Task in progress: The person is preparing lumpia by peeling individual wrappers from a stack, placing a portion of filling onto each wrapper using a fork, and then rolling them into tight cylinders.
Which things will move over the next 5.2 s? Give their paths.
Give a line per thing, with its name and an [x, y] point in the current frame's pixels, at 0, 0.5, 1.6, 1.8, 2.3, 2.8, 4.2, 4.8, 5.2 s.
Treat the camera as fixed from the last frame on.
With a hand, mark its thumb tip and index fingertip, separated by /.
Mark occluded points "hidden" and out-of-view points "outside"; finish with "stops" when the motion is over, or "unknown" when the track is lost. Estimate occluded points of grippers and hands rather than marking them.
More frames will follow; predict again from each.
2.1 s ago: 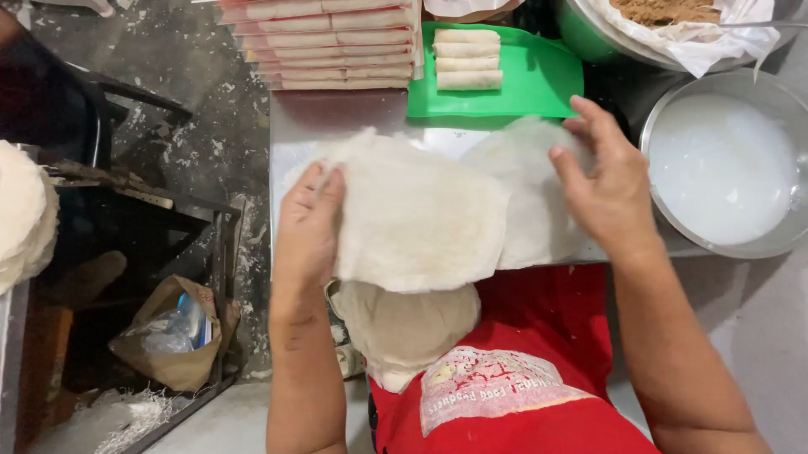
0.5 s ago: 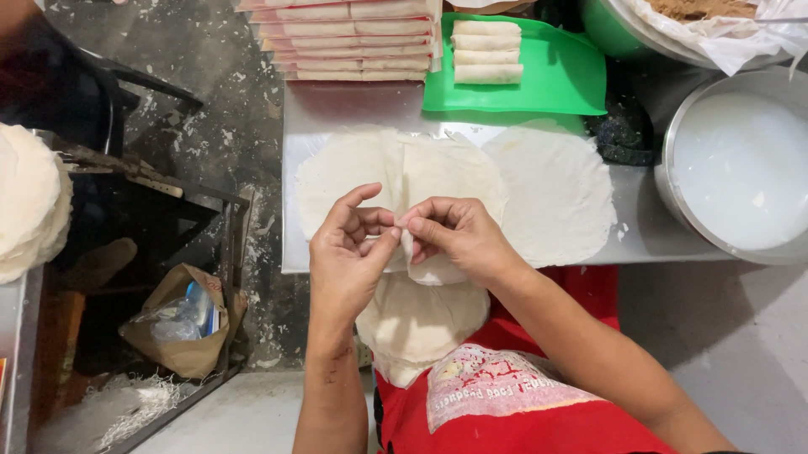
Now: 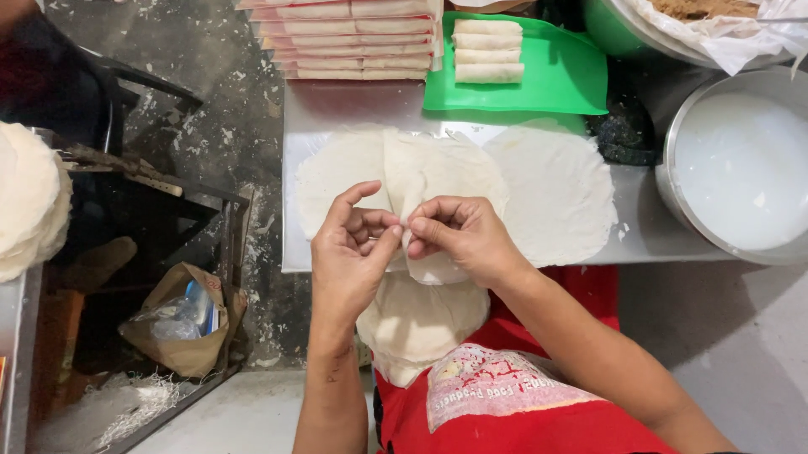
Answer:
thin white lumpia wrapper: [439, 189] [442, 220] [421, 214] [425, 213] [426, 209] [430, 206] [448, 248] [459, 240] [458, 222]
thin white lumpia wrapper: [437, 192] [440, 226] [421, 217] [425, 215] [427, 211] [428, 208] [443, 254] [437, 259] [408, 231]
left hand: [394, 233]/[375, 184] [409, 249]/[407, 208] [387, 276]/[342, 236] [431, 297]/[423, 288] [435, 284]/[444, 290] [425, 272]/[426, 268] [426, 219]/[434, 214] [425, 215]/[427, 206] [359, 197]/[364, 193]
right hand: [411, 222]/[409, 225] [424, 194]/[435, 206] [457, 215]/[444, 211] [461, 215]/[445, 210] [440, 277]/[431, 262] [454, 237]/[439, 235] [429, 238]/[433, 199] [474, 200]/[473, 196] [484, 172]/[481, 171]

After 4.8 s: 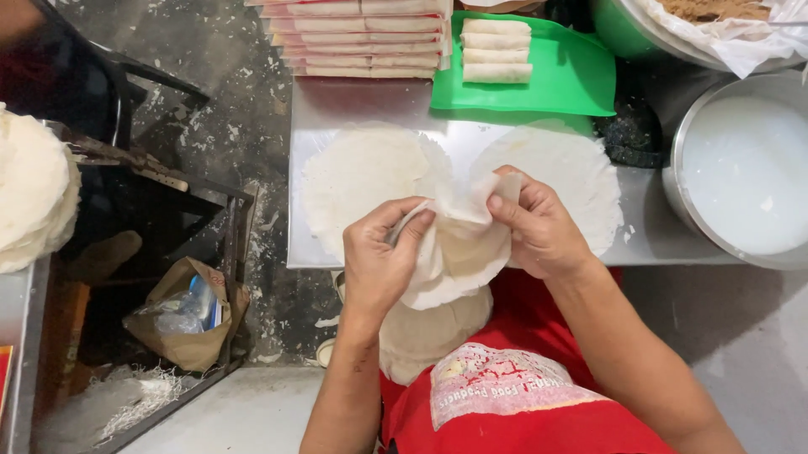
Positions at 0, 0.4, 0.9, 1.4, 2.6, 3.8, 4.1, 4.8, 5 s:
thin white lumpia wrapper: [553, 179] [553, 179] [553, 179] [553, 179] [553, 179] [558, 202] [537, 205] stops
thin white lumpia wrapper: [465, 240] [464, 221] [497, 207] [544, 187] [361, 151] [378, 161] stops
thin white lumpia wrapper: [442, 259] [413, 229] [406, 231] [366, 226] [368, 245] stops
left hand: [432, 213]/[433, 205] [366, 195]/[371, 191] [361, 200]/[362, 194] [259, 201]/[257, 194] [284, 205]/[278, 176] [516, 259]/[516, 269] [518, 265]/[514, 272] stops
right hand: [480, 200]/[479, 196] [491, 172]/[488, 171] [559, 138]/[546, 149] [652, 124]/[639, 147] [431, 121]/[428, 68] [578, 205]/[595, 149] [516, 200]/[543, 142] [490, 213]/[517, 154] [517, 198]/[550, 149]

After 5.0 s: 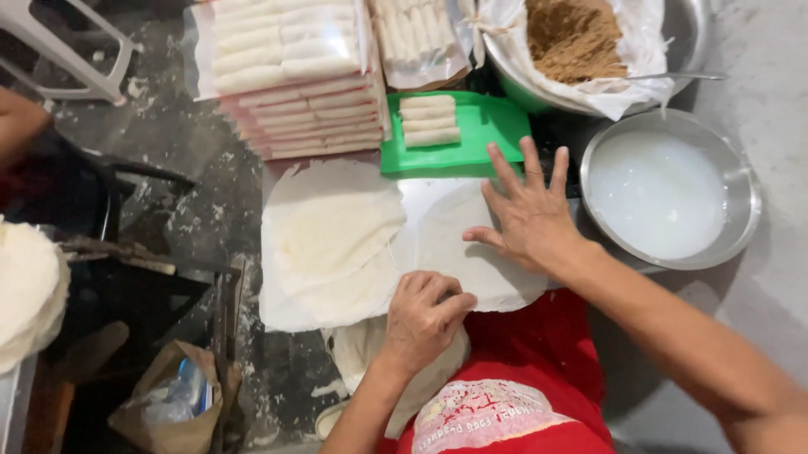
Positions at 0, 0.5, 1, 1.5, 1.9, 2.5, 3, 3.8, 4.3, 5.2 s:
metal fork: [663, 76] [633, 71] outside [602, 36] [595, 110] [558, 264] [538, 267] [513, 256] hidden hidden
left hand: [473, 302]/[470, 304] [467, 296]/[471, 303] [468, 294]/[472, 303] [467, 294]/[472, 302] [462, 291]/[470, 303] [463, 294]/[465, 300] [457, 290]/[467, 298] [460, 291]/[466, 297] [476, 298]/[464, 302] [485, 281]/[483, 274]
right hand: [464, 240]/[488, 195] [658, 80]/[675, 88] outside/[647, 11] [629, 24]/[618, 34] [654, 120]/[621, 113] [613, 281]/[575, 269] [585, 278]/[545, 268] [561, 272]/[527, 260] [701, 90]/[704, 101] [493, 285]/[493, 284]

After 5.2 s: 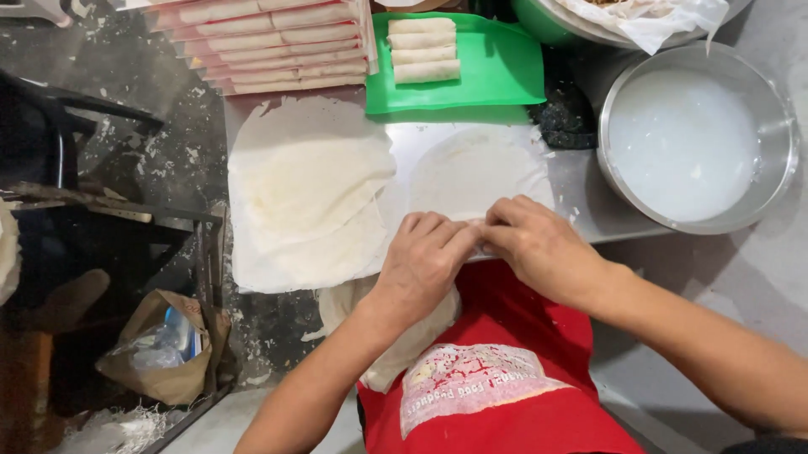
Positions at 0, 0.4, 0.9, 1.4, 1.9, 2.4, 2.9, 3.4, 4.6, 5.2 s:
thin white lumpia wrapper: [480, 195] [477, 185] [476, 183] [463, 177] [464, 180] [465, 181] [463, 173] [464, 153] [430, 75] [415, 87]
left hand: [478, 242]/[475, 235] [476, 222]/[478, 218] [466, 217]/[494, 208] [427, 212]/[440, 212] [457, 217]/[458, 215] [457, 199]/[450, 202] [442, 183]/[444, 181] [434, 154]/[438, 156] [337, 130]/[330, 98] [241, 225]/[228, 207]
right hand: [485, 245]/[486, 243] [489, 215]/[492, 219] [512, 207]/[498, 202] [478, 214]/[454, 215] [480, 218]/[474, 212] [474, 196]/[469, 193] [476, 172]/[472, 171] [488, 142]/[480, 149] [455, 86]/[456, 76] [417, 116]/[410, 109]

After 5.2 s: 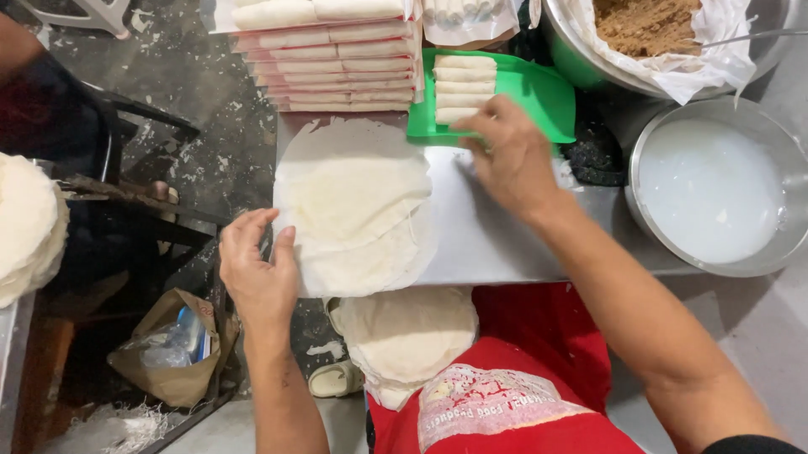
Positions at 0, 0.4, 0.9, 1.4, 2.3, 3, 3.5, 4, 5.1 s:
thin white lumpia wrapper: [353, 189] [347, 181] [509, 220] [514, 210] [493, 221] [503, 222] stops
metal fork: [745, 37] [745, 37] [745, 37] [745, 37] [745, 37] [728, 6] hidden hidden [529, 253]
left hand: [289, 229]/[280, 211] [366, 252]/[340, 232] [447, 178]/[453, 169] [495, 292]/[486, 271] [469, 265]/[476, 280] [487, 275]/[482, 282] [491, 283]/[484, 281] [485, 269]/[482, 281] [475, 273]/[478, 281]
right hand: [461, 142]/[456, 136] [393, 211]/[395, 217] [557, 143]/[540, 142] [646, 227]/[658, 209] [456, 223]/[466, 160] [768, 23]/[728, 21] unknown

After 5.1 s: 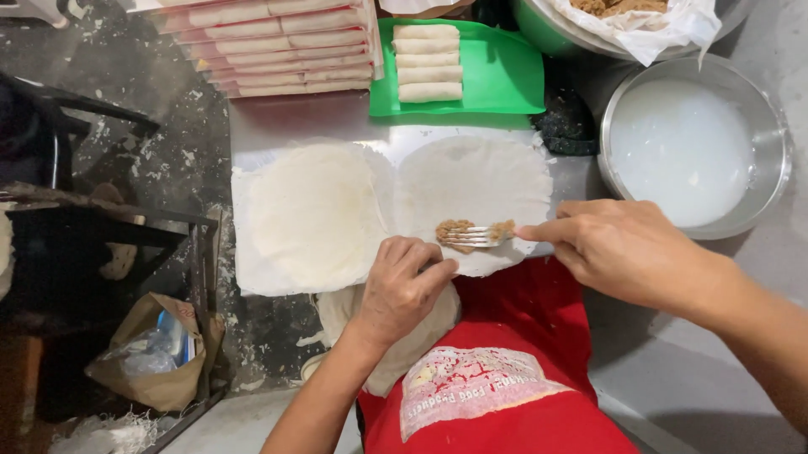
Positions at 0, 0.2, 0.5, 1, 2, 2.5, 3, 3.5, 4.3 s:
thin white lumpia wrapper: [473, 202] [473, 202] [473, 202] [473, 202] [472, 181] [471, 191] [473, 184] [453, 179] [462, 184]
metal fork: [499, 233] [525, 222] [494, 235] [495, 212] outside stops
left hand: [446, 258]/[450, 265] [446, 257]/[447, 267] [448, 259]/[450, 266] [449, 258]/[448, 267] [452, 185]/[457, 172] [462, 236]/[458, 238] [469, 213]/[470, 209] [441, 219]/[455, 219] [450, 217]/[449, 215]
right hand: [560, 242]/[517, 230] [589, 230]/[542, 221] [554, 243]/[510, 230] [551, 228]/[513, 214] [487, 188]/[477, 175] [479, 241]/[478, 241] [504, 201]/[497, 195] [479, 208]/[458, 201] [476, 219]/[469, 212]

